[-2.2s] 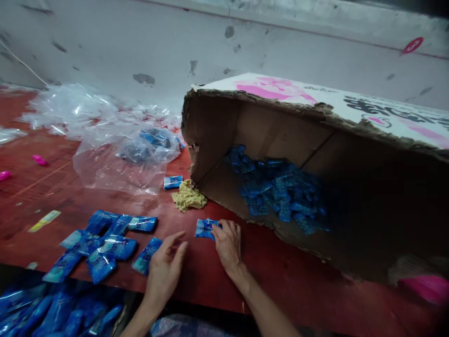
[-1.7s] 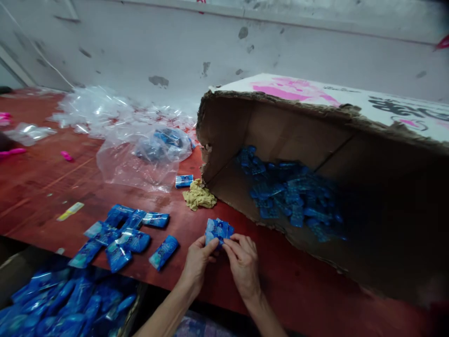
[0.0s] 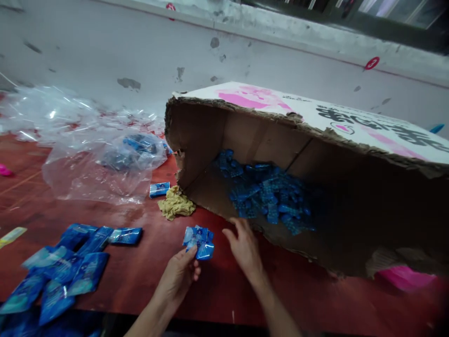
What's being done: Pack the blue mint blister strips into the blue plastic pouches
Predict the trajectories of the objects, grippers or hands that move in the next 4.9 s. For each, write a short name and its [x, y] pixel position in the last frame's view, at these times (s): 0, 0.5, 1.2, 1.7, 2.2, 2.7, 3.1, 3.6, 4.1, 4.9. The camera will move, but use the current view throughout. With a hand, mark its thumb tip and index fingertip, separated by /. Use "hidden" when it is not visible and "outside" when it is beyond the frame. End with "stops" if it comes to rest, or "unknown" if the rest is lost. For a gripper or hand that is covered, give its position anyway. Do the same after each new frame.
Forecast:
blue plastic pouch: [201, 250] [197, 250] [201, 263] [203, 265] [201, 266] [199, 266] [195, 260] [193, 258] [192, 259] [196, 262]
blue mint blister strip: hidden hidden [239, 221] [239, 221] [239, 221] [239, 221] [235, 221] [225, 240] [216, 252] [203, 269]
left hand: [200, 247]/[196, 255] [193, 251]/[191, 258] [197, 257]/[199, 263] [203, 262]/[202, 269] [197, 257]/[198, 265] [195, 256]/[196, 266] [189, 256]/[191, 259] [188, 253]/[189, 257] [186, 254]/[186, 265] [194, 254]/[193, 256]
right hand: [229, 227]/[229, 222] [237, 222]/[234, 213] [202, 261]/[200, 246] [205, 264]/[202, 269] [203, 262]/[202, 272] [202, 265]/[200, 254] [243, 224]/[236, 214] [227, 236]/[229, 220] [221, 250]/[223, 238] [201, 278]/[208, 262]

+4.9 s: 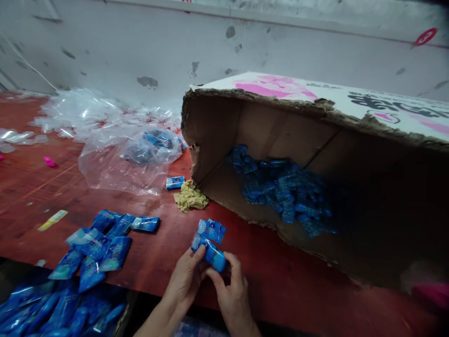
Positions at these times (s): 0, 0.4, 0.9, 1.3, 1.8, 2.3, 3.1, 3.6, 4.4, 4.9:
blue plastic pouch: [209, 254] [208, 254] [212, 258] [190, 245] [158, 235] [150, 224] stops
blue plastic pouch: hidden hidden hidden hidden [207, 228] [207, 229] [208, 237] [216, 247] [209, 247] [208, 247]
left hand: [207, 246]/[206, 247] [208, 250]/[214, 245] [212, 254]/[219, 251] [186, 242]/[193, 245] [167, 239]/[178, 232] [196, 244]/[196, 240] [218, 236]/[215, 241] [222, 245]/[217, 252] [211, 246]/[208, 250] [208, 248]/[207, 251]
right hand: [213, 269]/[221, 255] [220, 265]/[224, 243] [223, 266]/[222, 243] [213, 264]/[211, 244] [216, 229]/[215, 228] [217, 225]/[215, 227] [220, 239]/[216, 244] [226, 241]/[225, 258] [248, 222]/[244, 210] [242, 246]/[237, 230]

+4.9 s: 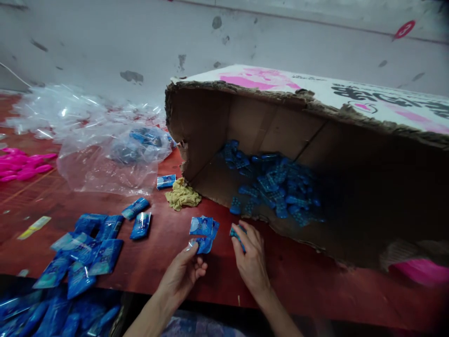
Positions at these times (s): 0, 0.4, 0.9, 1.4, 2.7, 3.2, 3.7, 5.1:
blue plastic pouch: [201, 244] [205, 254] [204, 256] [207, 254] [198, 250] [197, 249] [191, 243] [207, 254]
blue mint blister strip: [238, 240] [240, 247] [240, 247] [240, 247] [219, 257] [218, 259] [207, 263] [210, 263]
left hand: [200, 245]/[200, 248] [204, 249]/[206, 250] [203, 250]/[203, 256] [204, 250]/[206, 255] [195, 247]/[196, 253] [195, 244]/[197, 245] [198, 242]/[201, 245] [206, 255]/[211, 257]
right hand: [234, 240]/[229, 226] [217, 254]/[209, 238] [215, 253]/[206, 254] [218, 251]/[210, 237] [221, 263]/[219, 251] [216, 262]/[216, 248] [209, 266]/[208, 253] [214, 269]/[211, 243]

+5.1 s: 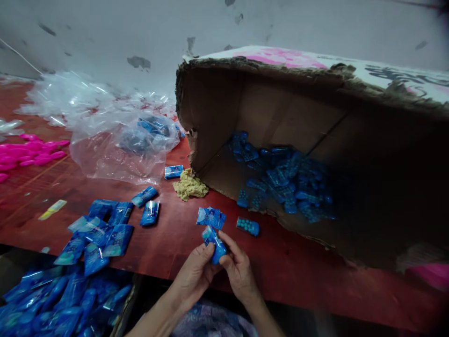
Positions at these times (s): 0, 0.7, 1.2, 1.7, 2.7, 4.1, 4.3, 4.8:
blue plastic pouch: [215, 244] [208, 241] [120, 219] [122, 241] stops
left hand: [214, 245]/[219, 247] [211, 248]/[216, 250] [126, 222]/[117, 217] [163, 216]/[164, 207] [203, 231]/[200, 225] [203, 228]/[202, 222] [206, 224]/[205, 222] [208, 221]/[208, 226]
right hand: [223, 259]/[219, 233] [213, 261]/[208, 239] [176, 242]/[171, 226] [184, 196]/[187, 189] [216, 218]/[214, 220] [219, 215]/[215, 214] [215, 222]/[210, 219] [212, 221]/[210, 227]

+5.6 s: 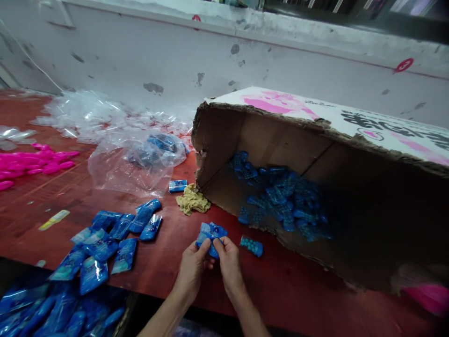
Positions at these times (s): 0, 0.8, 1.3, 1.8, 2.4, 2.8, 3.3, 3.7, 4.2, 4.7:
blue plastic pouch: [210, 243] [211, 248] [209, 251] [208, 253] [205, 255] [209, 253] [204, 250] [209, 251] [214, 258] [214, 257]
blue mint blister strip: [251, 245] [251, 245] [236, 251] [228, 258] [226, 262] [225, 264] [218, 265] [219, 259] [219, 268] [219, 265]
left hand: [211, 240]/[211, 244] [207, 246]/[207, 254] [202, 246]/[203, 253] [203, 246]/[204, 253] [201, 248]/[204, 250] [204, 248]/[205, 249] [208, 248]/[207, 247] [212, 245]/[210, 248] [214, 255]/[222, 249] [216, 254]/[223, 250]
right hand: [214, 239]/[215, 249] [228, 245]/[226, 234] [236, 255]/[233, 245] [229, 264]/[224, 255] [226, 268]/[222, 256] [223, 268]/[219, 253] [220, 267]/[217, 253] [220, 264]/[219, 258] [225, 275]/[224, 240] [225, 269]/[226, 241]

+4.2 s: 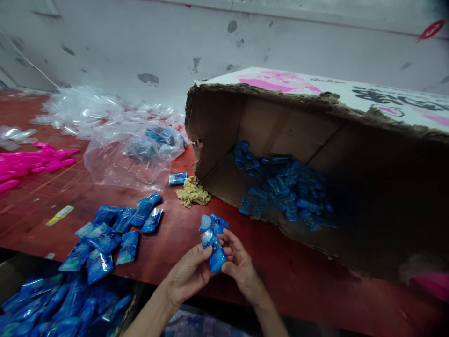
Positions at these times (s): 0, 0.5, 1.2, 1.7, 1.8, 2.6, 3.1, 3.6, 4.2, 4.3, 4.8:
blue plastic pouch: [213, 250] [213, 249] [133, 227] stops
blue plastic pouch: [214, 225] [214, 225] [214, 225] [210, 224] [209, 225] [208, 231] [209, 232] [211, 233] [209, 234] [209, 234] [205, 232]
blue mint blister strip: [245, 205] [245, 205] [245, 205] [245, 205] [245, 205] [245, 205] [245, 205] [245, 205] [243, 206] [239, 205] [227, 239]
left hand: [213, 246]/[222, 241] [215, 246]/[223, 241] [142, 225]/[131, 219] [206, 238]/[202, 231] [211, 235]/[210, 232] [214, 233]/[213, 236] [215, 233]/[214, 237] [216, 232]/[216, 236] [208, 233]/[206, 242] [206, 233]/[205, 242] [205, 231]/[205, 242]
right hand: [225, 266]/[224, 232] [225, 260]/[226, 233] [219, 235]/[216, 223] [221, 228]/[217, 225] [220, 233]/[215, 228] [217, 232]/[215, 239] [219, 233]/[217, 238] [217, 228]/[215, 237] [240, 207]/[241, 203] [241, 212]/[238, 205] [236, 242]/[233, 234]

